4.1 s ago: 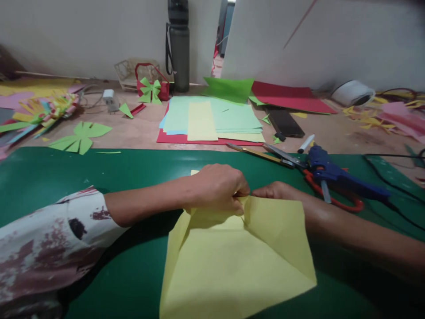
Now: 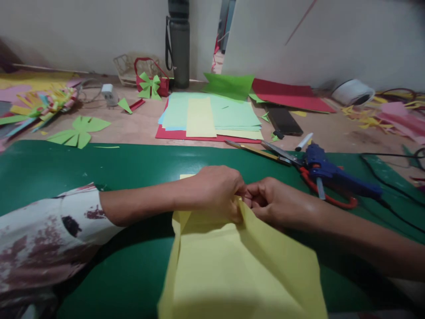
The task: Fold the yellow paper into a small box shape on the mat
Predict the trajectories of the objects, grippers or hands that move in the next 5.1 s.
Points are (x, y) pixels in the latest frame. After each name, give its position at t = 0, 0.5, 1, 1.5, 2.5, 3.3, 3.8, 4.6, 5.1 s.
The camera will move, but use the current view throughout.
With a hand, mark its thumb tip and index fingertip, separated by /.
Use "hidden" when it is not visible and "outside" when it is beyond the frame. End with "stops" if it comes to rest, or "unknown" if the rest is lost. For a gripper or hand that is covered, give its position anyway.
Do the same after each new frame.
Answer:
creased yellow paper sheet: (222, 261) (217, 249) (217, 258) (215, 262) (226, 263) (225, 261) (223, 263) (224, 259) (218, 258)
left hand: (235, 211)/(239, 206) (223, 201)/(237, 222) (230, 203)/(232, 211) (225, 203)/(239, 206) (225, 204)/(225, 202) (238, 215)/(233, 202) (228, 210)/(232, 199) (214, 196)/(221, 185) (210, 173)/(211, 173)
right hand: (246, 216)/(252, 214) (256, 215)/(265, 217) (253, 217)/(258, 218) (298, 258)/(250, 247) (309, 268)/(302, 287) (305, 271)/(283, 270) (303, 272)/(283, 276) (310, 283)/(270, 267) (238, 183)/(230, 191)

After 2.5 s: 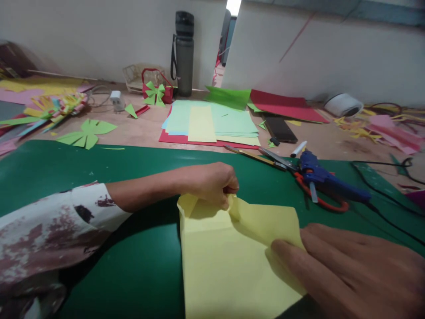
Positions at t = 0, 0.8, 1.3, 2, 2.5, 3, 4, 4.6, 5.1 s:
creased yellow paper sheet: (222, 257) (222, 255) (220, 258) (221, 253) (216, 252) (221, 244) (224, 247) (219, 243) (222, 243)
left hand: (223, 204)/(222, 201) (235, 214)/(231, 203) (226, 210)/(230, 200) (212, 196)/(219, 186) (209, 173)/(210, 174) (206, 189)/(197, 202) (209, 185)/(193, 194) (203, 187)/(196, 198) (197, 192)/(197, 200)
right hand: (296, 256)/(292, 276) (292, 258)/(275, 261) (290, 259)/(275, 267) (297, 268)/(263, 259) (234, 182)/(227, 190) (218, 190)/(223, 201) (209, 195)/(212, 192) (211, 191)/(211, 192) (216, 188)/(215, 193)

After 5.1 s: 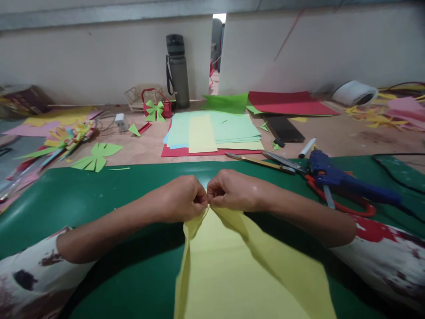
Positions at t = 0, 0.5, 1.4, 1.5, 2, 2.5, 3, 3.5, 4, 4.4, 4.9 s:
creased yellow paper sheet: (229, 264) (230, 263) (229, 265) (227, 267) (221, 268) (223, 270) (221, 276) (226, 272) (222, 269) (223, 267) (222, 264)
left hand: (199, 208)/(201, 216) (197, 208)/(200, 214) (198, 210)/(201, 212) (200, 211)/(201, 213) (200, 208)/(203, 213) (196, 208)/(203, 206) (192, 208)/(194, 210) (199, 220)/(197, 202) (206, 211)/(198, 198) (202, 209)/(202, 207) (212, 205)/(217, 206)
right hand: (219, 202)/(218, 208) (218, 200)/(220, 205) (208, 212)/(211, 205) (204, 217)/(210, 205) (202, 219)/(208, 201) (199, 219)/(196, 176) (195, 226)/(192, 165) (205, 196)/(196, 169) (216, 190)/(216, 193) (227, 217)/(236, 216) (237, 209)/(239, 216)

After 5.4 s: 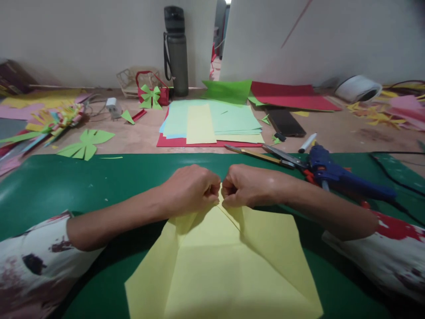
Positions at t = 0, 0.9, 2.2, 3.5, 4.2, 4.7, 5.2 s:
creased yellow paper sheet: (216, 259) (216, 256) (223, 248) (221, 225) (222, 231) (224, 232) (225, 233)
left hand: (212, 197)/(214, 200) (211, 211)/(236, 223) (199, 173)/(191, 171) (214, 177)/(215, 174) (203, 187)/(214, 184) (203, 185)/(217, 185) (201, 184)/(212, 178)
right hand: (234, 203)/(237, 207) (233, 204)/(235, 208) (247, 191)/(261, 199) (229, 178)/(220, 176) (238, 179)/(237, 190) (241, 184)/(232, 184) (235, 185)/(233, 190)

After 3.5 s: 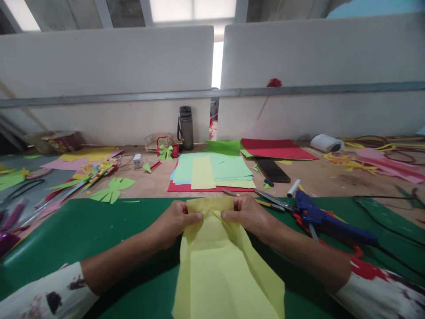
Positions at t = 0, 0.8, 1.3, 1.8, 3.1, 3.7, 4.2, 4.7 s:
creased yellow paper sheet: (218, 264) (219, 270) (220, 270) (222, 274) (223, 276) (225, 282) (230, 276) (230, 275)
left hand: (210, 218)/(212, 216) (202, 227)/(212, 225) (203, 225)/(213, 225) (201, 225)/(210, 219) (207, 227)/(212, 226) (205, 228)/(206, 226) (207, 224)/(215, 219) (204, 221)/(213, 214)
right hand: (223, 219)/(215, 217) (229, 220)/(230, 230) (231, 224)/(225, 225) (228, 226)/(227, 230) (228, 226)/(228, 230) (234, 228)/(225, 231) (227, 223)/(233, 231) (229, 221)/(220, 228)

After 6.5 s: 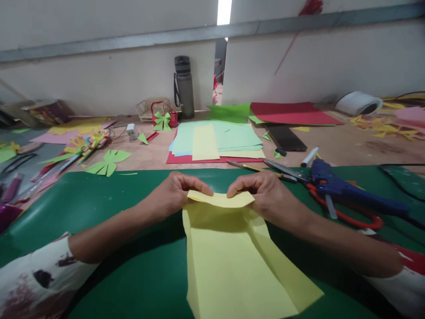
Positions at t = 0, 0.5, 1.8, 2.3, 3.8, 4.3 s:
creased yellow paper sheet: (231, 255) (227, 255) (232, 262) (235, 254) (235, 264) (235, 263)
left hand: (210, 203)/(213, 198) (206, 197)/(211, 199) (207, 202)/(213, 194) (200, 203)/(209, 184) (199, 203)/(209, 196) (204, 203)/(209, 197)
right hand: (239, 205)/(228, 202) (245, 204)/(234, 204) (230, 198)/(224, 205) (231, 197)/(203, 199) (227, 198)/(214, 199) (227, 199)/(214, 200)

